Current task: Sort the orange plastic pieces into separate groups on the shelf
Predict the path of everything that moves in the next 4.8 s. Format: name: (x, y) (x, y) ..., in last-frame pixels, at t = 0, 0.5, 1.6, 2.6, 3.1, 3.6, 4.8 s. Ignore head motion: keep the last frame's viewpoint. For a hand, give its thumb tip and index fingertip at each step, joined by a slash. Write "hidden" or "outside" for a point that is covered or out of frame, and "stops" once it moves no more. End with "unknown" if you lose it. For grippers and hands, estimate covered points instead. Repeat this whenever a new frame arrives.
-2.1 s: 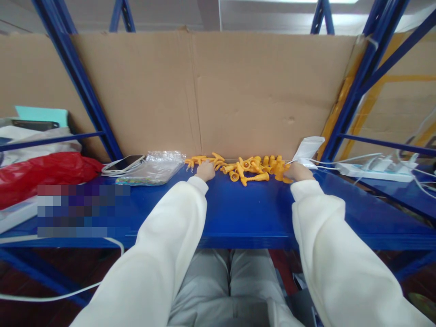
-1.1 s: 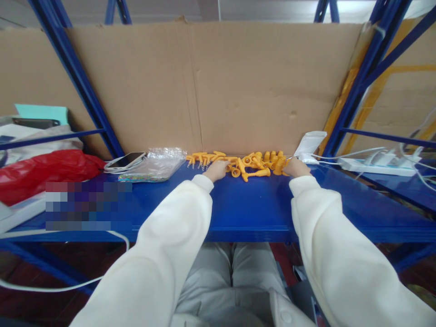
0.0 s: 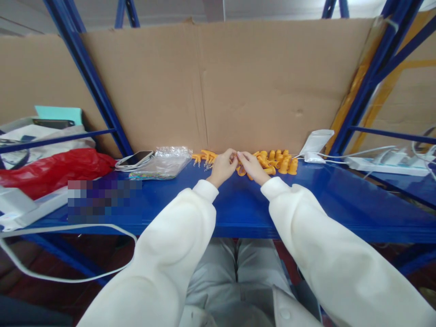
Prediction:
orange T-handle corkscrew: (234, 159) (233, 154) (223, 155) (223, 157) stops
orange plastic corkscrew sheath: hidden (244, 156) (240, 156) (243, 157) (245, 158) (248, 158) (272, 156)
left hand: (235, 157)/(238, 157) (230, 163)/(235, 150) (223, 162)/(224, 154) stops
right hand: (233, 149)/(234, 158) (246, 151)/(246, 154) (240, 153)/(243, 160) (242, 161)/(242, 155) (244, 161)/(245, 155) (246, 162)/(248, 155) (268, 163)/(269, 161)

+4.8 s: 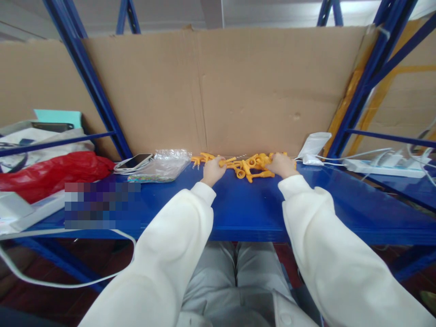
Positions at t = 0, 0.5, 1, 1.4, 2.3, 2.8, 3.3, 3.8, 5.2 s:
orange T-handle corkscrew: (221, 162) (223, 163) (222, 162) (232, 158) (237, 166) (254, 157) (253, 155) (229, 152) (218, 156)
orange plastic corkscrew sheath: (270, 159) (280, 167) (290, 176) stops
left hand: (223, 165)/(223, 160) (225, 166)/(226, 162) (225, 166)/(227, 160) (230, 167)/(236, 161) (234, 167)/(240, 165) (246, 174)/(250, 172) (248, 177)/(251, 177) (232, 163)/(232, 163) (222, 167)/(224, 157)

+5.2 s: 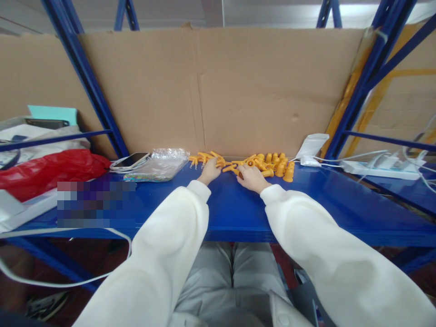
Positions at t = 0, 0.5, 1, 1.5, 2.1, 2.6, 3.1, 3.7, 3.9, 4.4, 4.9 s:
orange T-handle corkscrew: (229, 168) (226, 163) (223, 157) stops
orange plastic corkscrew sheath: (242, 167) (239, 162) (241, 160) stops
right hand: (238, 175)/(236, 168) (243, 165)/(235, 160) (246, 157)/(246, 158) (245, 155)/(247, 160) (245, 152)/(249, 163) (244, 158)/(246, 159) (247, 162)/(247, 154) (244, 157)/(247, 157) (243, 160)/(248, 155) (244, 158)/(249, 157) (246, 157)/(248, 157)

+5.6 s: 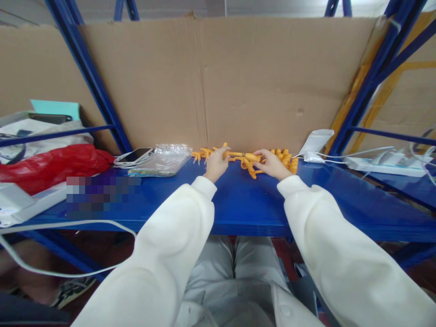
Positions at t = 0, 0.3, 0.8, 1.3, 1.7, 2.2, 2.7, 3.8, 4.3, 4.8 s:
orange T-handle corkscrew: (226, 152) (226, 152) (225, 151) (226, 152) (227, 152) (235, 155) (238, 158) (232, 145) (212, 157) (213, 154)
orange plastic corkscrew sheath: (253, 158) (260, 159) (276, 155) (285, 173) stops
left hand: (227, 156)/(230, 149) (227, 156)/(231, 149) (226, 156)/(230, 150) (227, 156)/(231, 150) (227, 157)/(232, 151) (232, 163)/(239, 157) (236, 161)/(240, 152) (230, 159)/(231, 161) (218, 162)/(220, 162) (220, 161)/(222, 158)
right hand: (252, 162)/(252, 157) (258, 163)/(257, 159) (274, 158)/(269, 150) (284, 168)/(280, 164) (283, 160)/(283, 159) (240, 164)/(245, 167) (241, 168)/(241, 164) (250, 169)/(248, 166) (248, 169)/(247, 168) (249, 172)/(241, 170)

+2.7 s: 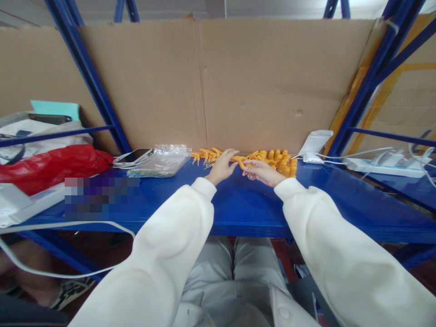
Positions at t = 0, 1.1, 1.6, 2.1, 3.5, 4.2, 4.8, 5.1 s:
orange T-handle corkscrew: (238, 159) (232, 145) (211, 157) (213, 154) hidden hidden hidden hidden
orange T-handle corkscrew with sheath: hidden hidden hidden (251, 168) (240, 155) stops
left hand: (235, 162)/(239, 153) (230, 159)/(230, 162) (218, 163)/(220, 163) (220, 162)/(222, 159) (230, 154)/(231, 154) (233, 161)/(236, 152) (230, 159)/(233, 150) (229, 158)/(232, 149)
right hand: (240, 169)/(240, 164) (250, 169)/(248, 167) (248, 170)/(247, 169) (249, 173)/(240, 171) (248, 159)/(246, 154) (253, 150)/(257, 151) (250, 152)/(254, 152) (251, 148)/(252, 155)

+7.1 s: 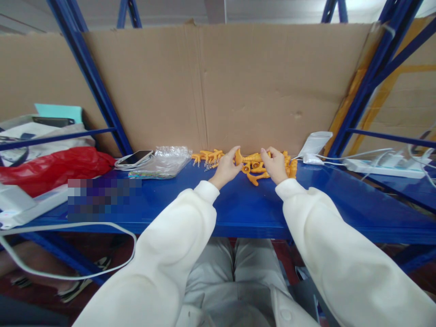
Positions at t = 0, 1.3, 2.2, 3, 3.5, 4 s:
left hand: (240, 164)/(240, 147) (234, 161)/(235, 143) (236, 165)/(235, 145) (233, 163)/(233, 148) (233, 159)/(238, 140) (233, 157)/(237, 137)

